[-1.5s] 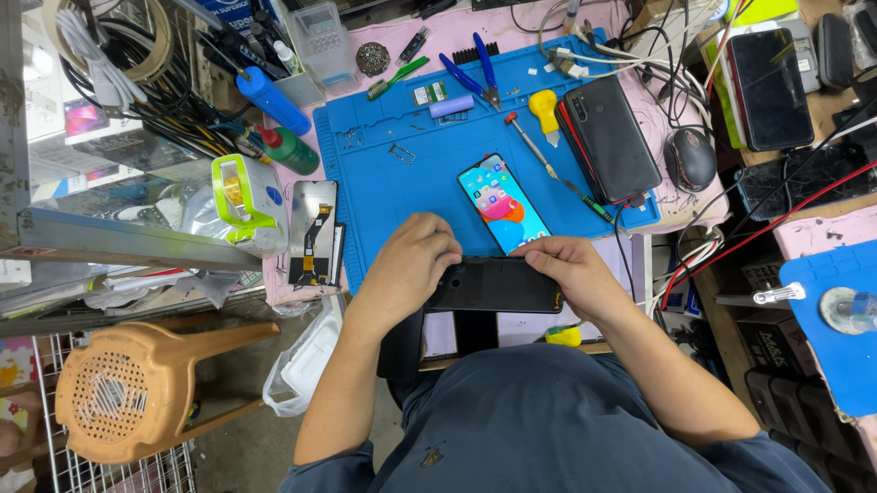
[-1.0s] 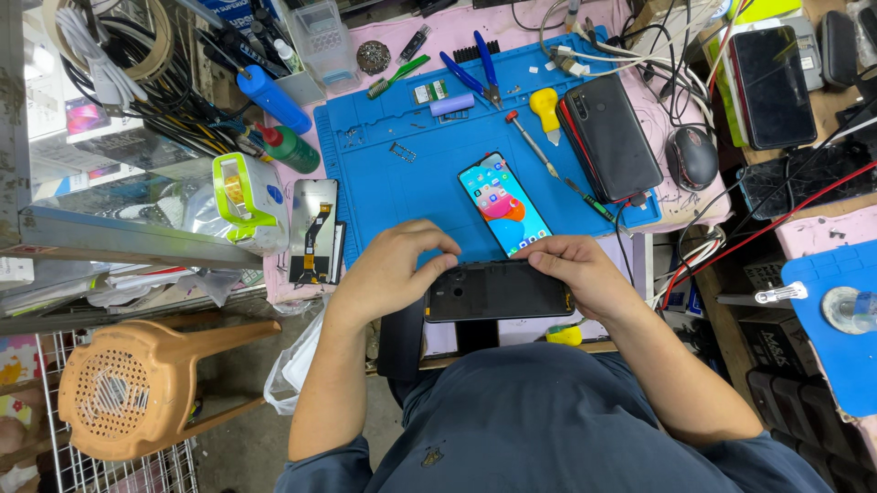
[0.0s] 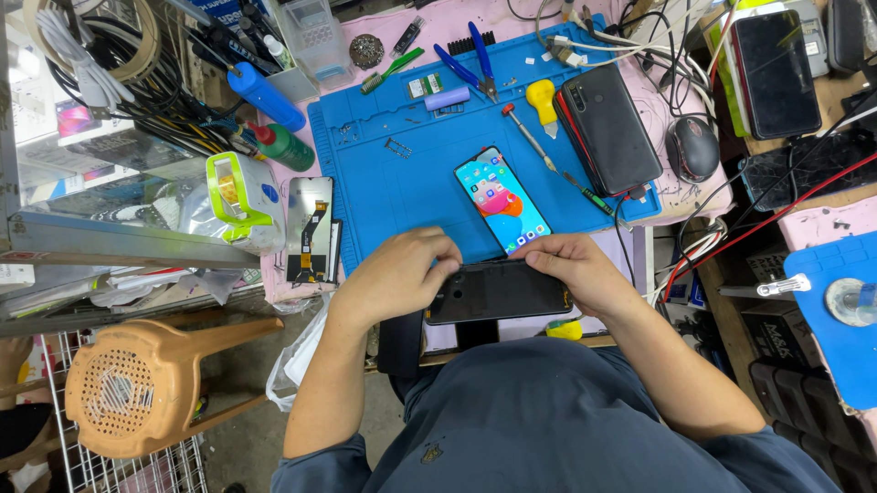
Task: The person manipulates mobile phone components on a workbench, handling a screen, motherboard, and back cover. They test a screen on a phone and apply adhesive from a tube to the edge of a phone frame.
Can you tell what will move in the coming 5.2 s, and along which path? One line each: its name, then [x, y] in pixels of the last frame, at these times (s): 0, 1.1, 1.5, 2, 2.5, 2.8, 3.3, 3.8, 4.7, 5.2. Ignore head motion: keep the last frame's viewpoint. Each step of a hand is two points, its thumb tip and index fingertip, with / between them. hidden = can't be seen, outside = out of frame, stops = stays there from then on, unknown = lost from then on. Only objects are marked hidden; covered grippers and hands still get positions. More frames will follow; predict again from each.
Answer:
black phone back cover: [497, 292] [495, 301] [495, 301] [500, 303] [504, 308] [507, 314] [513, 314] stops
left hand: [452, 267]/[452, 266] [491, 293]/[501, 277] [499, 273]/[495, 265] [483, 263]/[498, 253] [493, 287]/[500, 268] [496, 297]/[507, 275] [454, 255]/[457, 249] [454, 254]/[459, 240] [467, 284]/[468, 273] [472, 284]/[466, 285]
right hand: [531, 256]/[515, 259] [529, 264]/[512, 266] [529, 263]/[512, 266] [534, 266]/[517, 268] [537, 268]/[518, 271] [539, 270]/[520, 272] [546, 270]/[526, 273] [549, 268]/[529, 270] stops

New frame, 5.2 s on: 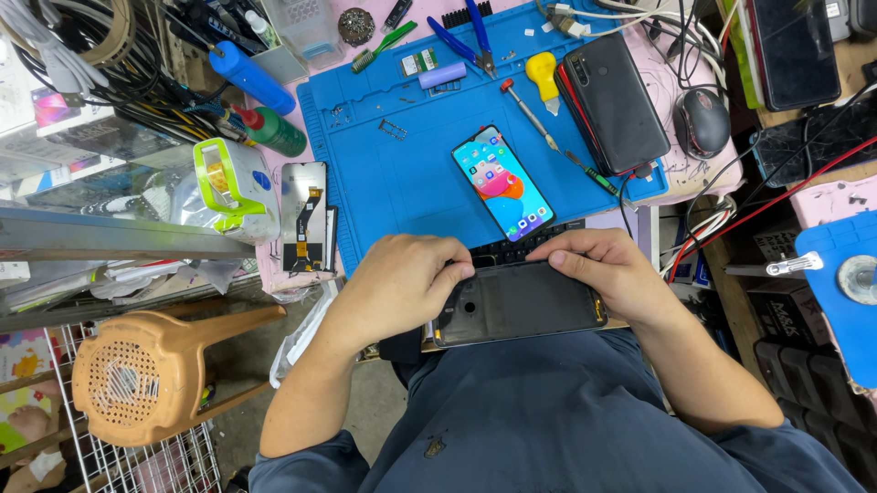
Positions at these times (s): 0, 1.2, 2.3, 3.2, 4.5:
black phone back cover: [519, 301] [518, 301] [511, 285] [514, 293] [505, 295]
left hand: [471, 268]/[465, 269] [448, 285]/[461, 282] [455, 259]/[461, 251] [466, 264]/[463, 259] [465, 266]/[442, 270]

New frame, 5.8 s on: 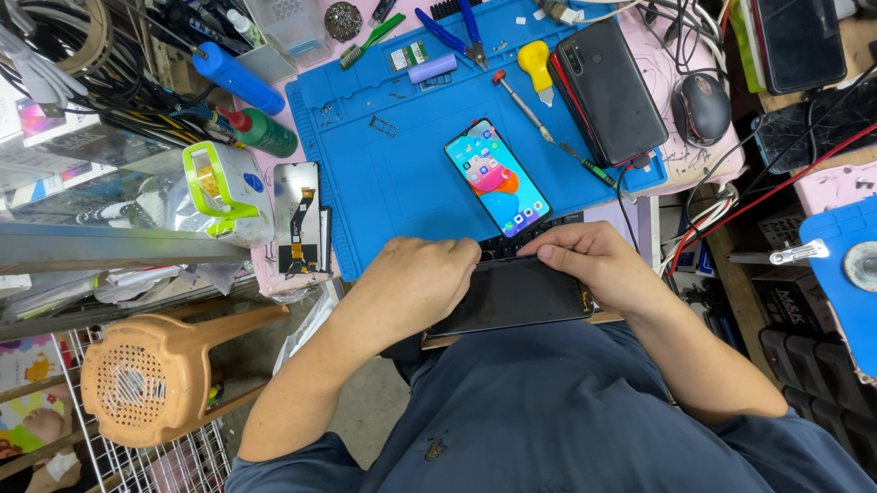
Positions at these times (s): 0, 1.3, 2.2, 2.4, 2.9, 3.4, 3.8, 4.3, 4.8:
black phone back cover: [507, 296] [509, 296] [493, 277] [492, 279] [523, 281] [523, 289] [534, 304] [544, 298] [537, 300]
left hand: [468, 270]/[456, 268] [469, 274]/[456, 274] [440, 238]/[438, 231] [456, 254]/[450, 236] [392, 262]/[392, 256] [420, 348]/[426, 335] [403, 358]/[409, 331] [442, 360]/[436, 334] [451, 346]/[465, 317]
right hand: [542, 252]/[524, 255] [542, 252]/[523, 255] [533, 246]/[516, 248] [533, 246]/[514, 249] [562, 247]/[544, 247] [562, 256]/[545, 253] [573, 271]/[557, 266] [585, 271]/[570, 265] [575, 271]/[562, 265]

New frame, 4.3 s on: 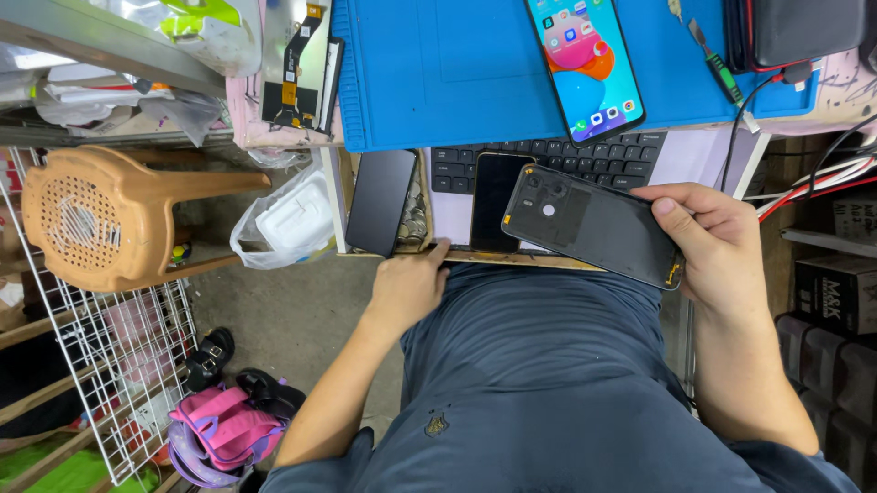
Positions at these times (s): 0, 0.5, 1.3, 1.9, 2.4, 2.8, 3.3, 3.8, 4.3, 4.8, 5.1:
black phone back cover: [593, 226] [584, 225] [587, 220] [578, 221] [578, 221] [576, 228] [576, 229] [593, 219] [591, 211] [579, 212] [573, 217]
left hand: [444, 271]/[443, 241] [460, 257]/[484, 229] [408, 275]/[415, 245] [434, 276]/[435, 246] [427, 236]/[416, 245] [427, 232]/[418, 237] [486, 169]/[468, 161] [543, 169]/[529, 167] [544, 149]/[522, 152] [531, 154]/[511, 150] [518, 182]/[507, 163]
right hand: [660, 203]/[640, 193] [648, 200]/[631, 190] [651, 194]/[635, 185] [642, 194]/[624, 186] [641, 195]/[623, 187] [636, 200]/[616, 192] [637, 189]/[610, 186] [652, 181]/[619, 177] [652, 171]/[618, 170] [643, 172]/[611, 171] [634, 178]/[602, 177]

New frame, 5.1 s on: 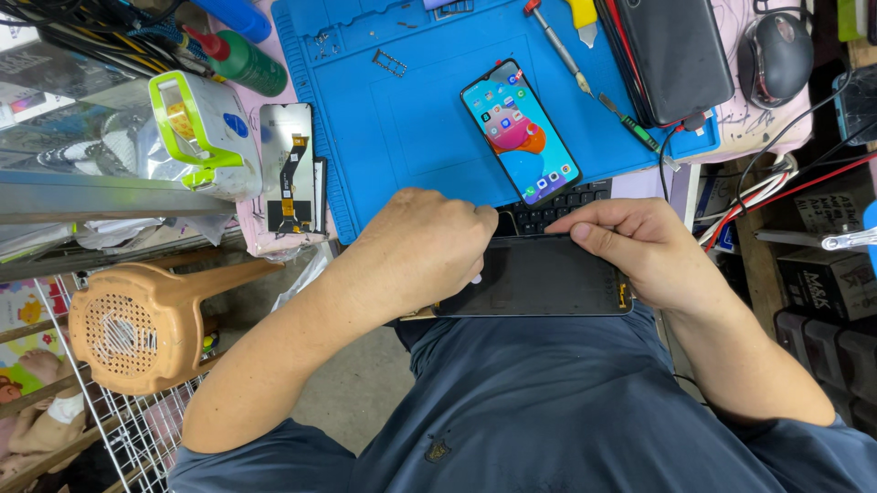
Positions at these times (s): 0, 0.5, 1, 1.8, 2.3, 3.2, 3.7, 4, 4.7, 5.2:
black phone back cover: [530, 275] [524, 255] [497, 234] [432, 199] [392, 148] [282, 78] [288, 74] stops
left hand: [473, 256]/[461, 240] [409, 213]/[402, 205] [457, 265]/[456, 246] [383, 207]/[384, 196] [357, 159]/[346, 186] [268, 90]/[262, 120] [334, 117]/[357, 129] [391, 111]/[407, 117] [415, 152]/[418, 144] [506, 225]/[498, 193]
right hand: [578, 229]/[553, 230] [573, 216]/[549, 218] [545, 206]/[526, 205] [506, 236]/[491, 216] [443, 199]/[433, 192] [455, 216]/[441, 216] [478, 230]/[463, 230] [511, 238]/[495, 232] [554, 231]/[537, 226] [529, 232]/[532, 205]

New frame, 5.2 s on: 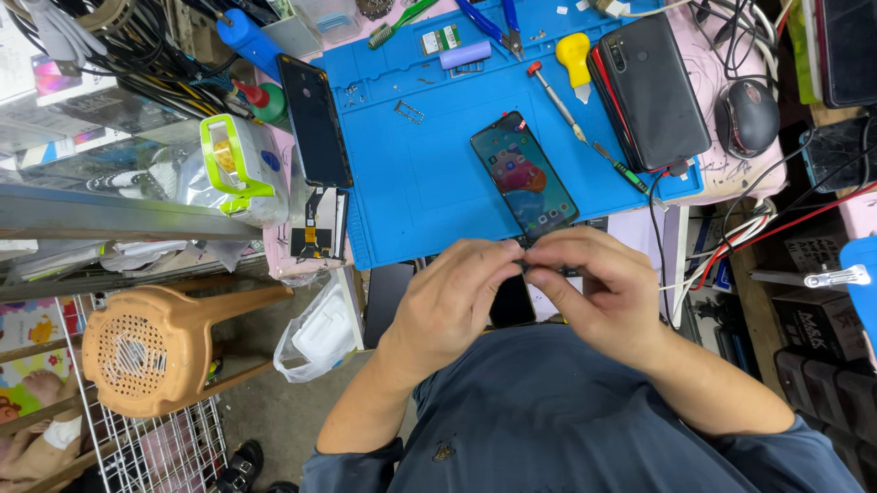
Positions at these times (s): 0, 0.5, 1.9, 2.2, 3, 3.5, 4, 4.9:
smartphone with red screen tab: [525, 175] [525, 175] [525, 175] [525, 175] [520, 186] [511, 181] [496, 233] [495, 263]
tiny black phone side button: [522, 263] [545, 292] [551, 309] [492, 220] [497, 208] [492, 222] [486, 240] [493, 263]
left hand: [513, 269]/[506, 243] [534, 293]/[529, 270] [538, 302]/[535, 290] [489, 224]/[486, 213] [494, 212]/[495, 206] [469, 211]/[476, 211] [471, 238]/[476, 234] [481, 263]/[484, 259]
right hand: [534, 274]/[537, 250] [562, 289]/[565, 276] [560, 299]/[572, 304] [557, 219]/[584, 179] [534, 199]/[556, 178] [520, 216]/[540, 195] [512, 257]/[524, 233] [532, 277]/[531, 270]

